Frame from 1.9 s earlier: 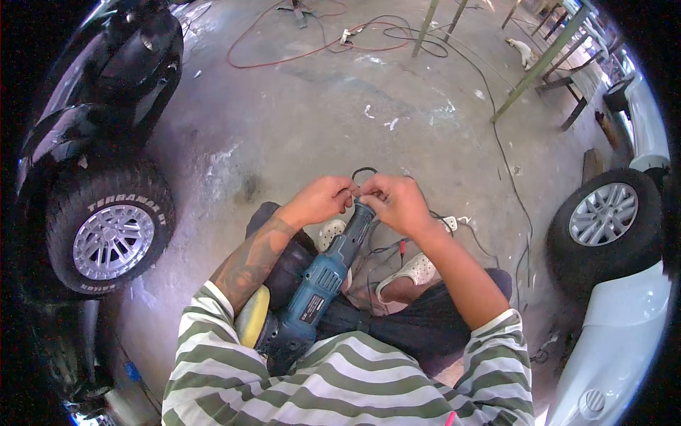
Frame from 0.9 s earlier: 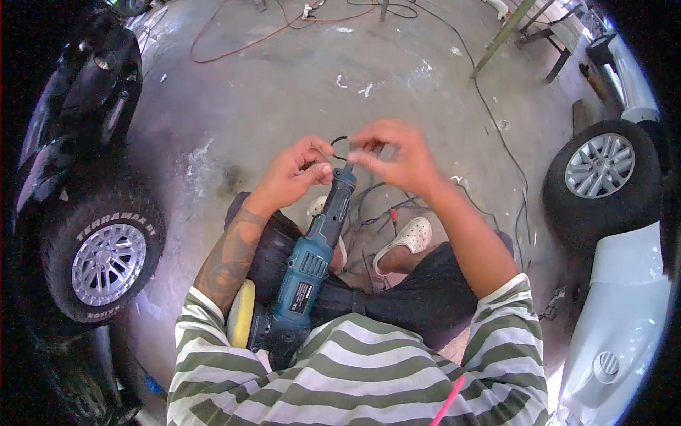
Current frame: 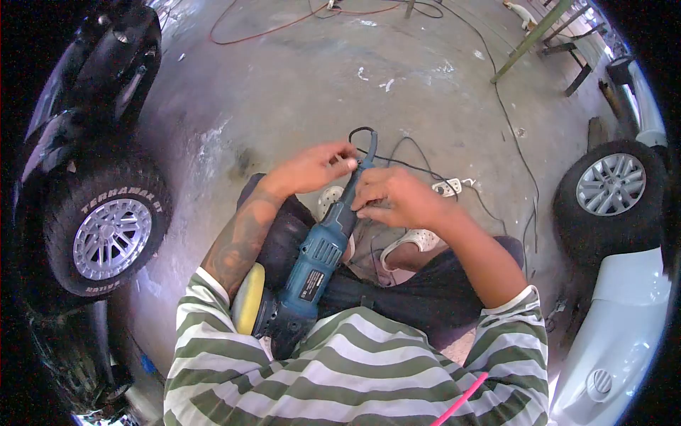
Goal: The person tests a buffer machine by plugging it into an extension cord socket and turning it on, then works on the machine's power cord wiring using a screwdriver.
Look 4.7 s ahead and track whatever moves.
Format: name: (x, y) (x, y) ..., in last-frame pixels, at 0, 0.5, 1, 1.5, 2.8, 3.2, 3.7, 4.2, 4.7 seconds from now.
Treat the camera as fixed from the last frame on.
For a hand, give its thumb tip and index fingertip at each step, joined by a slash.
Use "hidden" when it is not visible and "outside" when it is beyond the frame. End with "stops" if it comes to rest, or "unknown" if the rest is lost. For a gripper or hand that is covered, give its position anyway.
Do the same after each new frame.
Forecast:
blue buffer machine with yellow pad: (316, 264) (316, 263) (320, 261) (322, 252) (322, 252) (327, 228) (320, 258) (318, 263) (316, 262)
red-handled screwdriver: (407, 213) (407, 213) (407, 213) (403, 207) hidden hidden hidden (388, 282) (370, 274)
left hand: (352, 160)/(350, 151) (351, 181)/(350, 172) (359, 181)/(349, 190) (355, 158)/(342, 177) (346, 195)/(322, 202) (338, 166)/(321, 187) (342, 169)/(324, 187) (351, 176)/(331, 192) (347, 179)/(327, 193)
right hand: (368, 215)/(362, 207) (365, 215)/(350, 196) (416, 183)/(424, 180) (401, 208)/(413, 204) (380, 191)/(381, 189) (363, 189)/(361, 191) (397, 159)/(398, 155) (372, 274)/(372, 264) (349, 274)/(352, 270)

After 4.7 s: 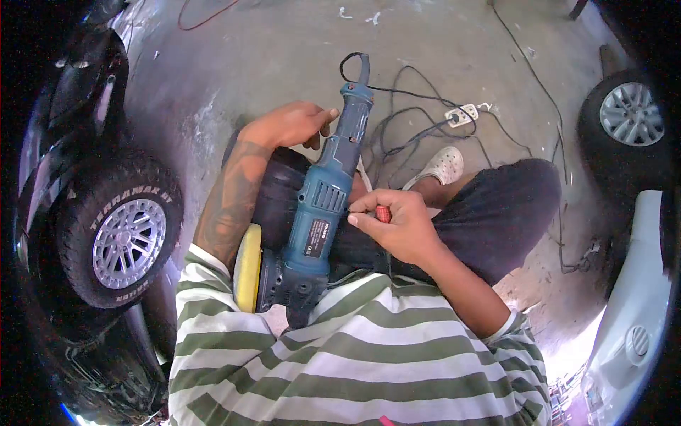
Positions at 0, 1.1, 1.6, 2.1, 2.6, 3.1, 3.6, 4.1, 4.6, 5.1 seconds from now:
blue buffer machine with yellow pad: (320, 211) (316, 207) (316, 209) (319, 208) (318, 207) (313, 208) (316, 209) (320, 211) (315, 206) (312, 197)
red-handled screwdriver: (383, 215) (372, 211) (373, 208) (376, 211) (375, 212) (369, 224) (369, 209) (428, 206) hidden hidden
left hand: (336, 112)/(320, 133) (329, 118)/(319, 131) (330, 113)/(316, 133) (329, 113)/(315, 136) (330, 112)/(316, 135) (327, 116)/(315, 135) (328, 115)/(317, 130) (322, 131)/(323, 135) (311, 129)/(314, 135) (307, 129)/(309, 135)
right hand: (355, 218)/(358, 212) (348, 214)/(354, 209) (342, 217)/(351, 211) (345, 217)/(352, 209) (345, 217)/(351, 204) (348, 216)/(350, 208) (348, 207)/(352, 203) (399, 196)/(404, 175) (531, 134)/(530, 136) (444, 143)/(443, 136)

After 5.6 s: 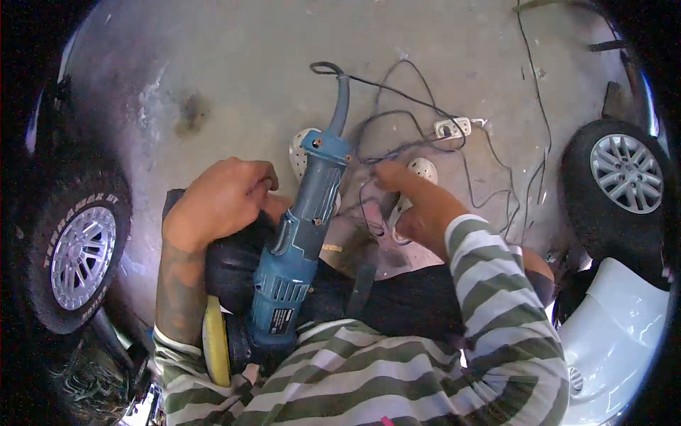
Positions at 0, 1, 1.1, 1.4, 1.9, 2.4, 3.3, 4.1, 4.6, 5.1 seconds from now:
blue buffer machine with yellow pad: (283, 290) (306, 283) (305, 279) (308, 274) (289, 300) (284, 298) (291, 301) (290, 304) (289, 298) (290, 298)
red-handled screwdriver: hidden hidden hidden (508, 212) hidden hidden (488, 238) (444, 164) (431, 159) (415, 157)
left hand: (262, 184)/(266, 185) (276, 185)/(281, 178) (278, 187)/(284, 179) (286, 203)/(288, 192) (274, 199)/(276, 193) (271, 198)/(274, 191) (313, 171)/(336, 134) (347, 159)/(360, 136) (347, 158)/(357, 144) (342, 160)/(351, 148)
right hand: (380, 182)/(376, 177) (395, 142)/(393, 132) (437, 108)/(438, 101) (458, 210)/(463, 176) (282, 313)/(283, 306) (277, 310)/(274, 292) (508, 237)/(534, 200) (459, 157)/(458, 129) (450, 145)/(450, 124) (426, 145)/(431, 121)

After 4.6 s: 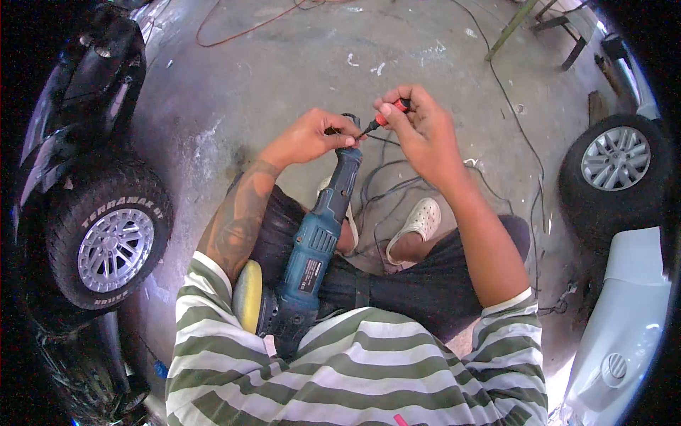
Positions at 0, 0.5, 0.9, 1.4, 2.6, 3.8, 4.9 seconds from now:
red-handled screwdriver: (384, 117) (378, 119) (373, 122) (367, 129) (364, 138) stops
left hand: (353, 142)/(359, 139) (351, 144)/(356, 141) (353, 148)/(354, 140) (352, 149)/(356, 137) (327, 148)/(335, 139) (324, 151)/(333, 148) (334, 148)/(332, 148)
right hand: (387, 106)/(389, 102) (379, 109)/(383, 105) (371, 125)/(372, 104) (365, 133)/(376, 122) (355, 143)/(369, 131) (357, 137)/(367, 126) (369, 140)/(379, 128)

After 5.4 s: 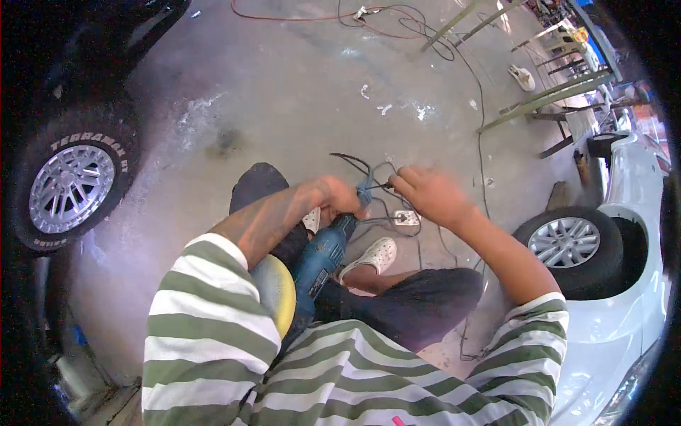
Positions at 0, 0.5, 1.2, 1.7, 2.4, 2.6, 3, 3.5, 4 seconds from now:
red-handled screwdriver: (392, 184) (404, 187) (412, 195) (409, 191) (409, 195) (415, 188) (427, 173) (423, 213) (422, 211)
left hand: (370, 220)/(350, 221) (376, 221)/(347, 215) (376, 225)/(350, 213) (381, 226)/(357, 217) (378, 228)/(355, 214) (380, 228)/(352, 213) (381, 230)/(351, 218) (386, 213)/(372, 207) (386, 217)/(375, 213)
right hand: (409, 192)/(401, 181) (411, 196)/(418, 188) (414, 195)/(422, 202) (413, 201)/(419, 196) (413, 199)/(418, 197) (404, 194)/(414, 189) (430, 189)/(435, 182) (436, 229)/(433, 218) (432, 228)/(432, 219)

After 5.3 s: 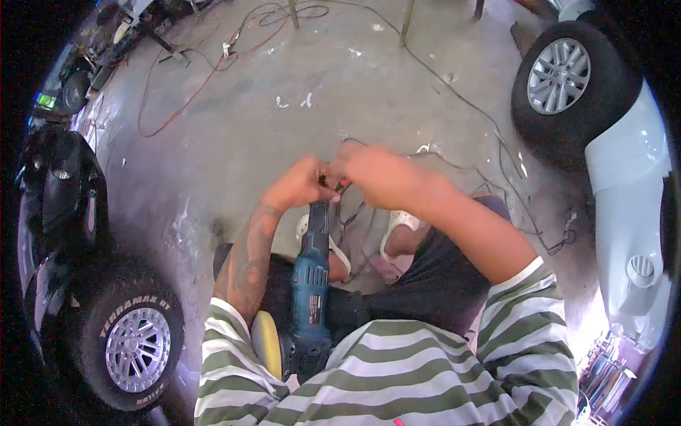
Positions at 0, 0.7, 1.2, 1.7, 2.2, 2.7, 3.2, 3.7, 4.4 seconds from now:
left hand: (335, 199)/(327, 190) (322, 201)/(329, 197) (324, 197)/(333, 198) (325, 200)/(333, 200) (329, 200)/(332, 202) (325, 189)/(327, 187) (320, 192)/(302, 214) (320, 193)/(303, 213) (314, 211)/(308, 206)
right hand: (356, 181)/(346, 174) (346, 188)/(352, 182) (338, 190)/(344, 176) (342, 191)/(353, 178) (352, 190)/(363, 183) (351, 188)/(353, 177) (355, 191)/(363, 185) (351, 198)/(358, 186) (346, 188)/(358, 192)

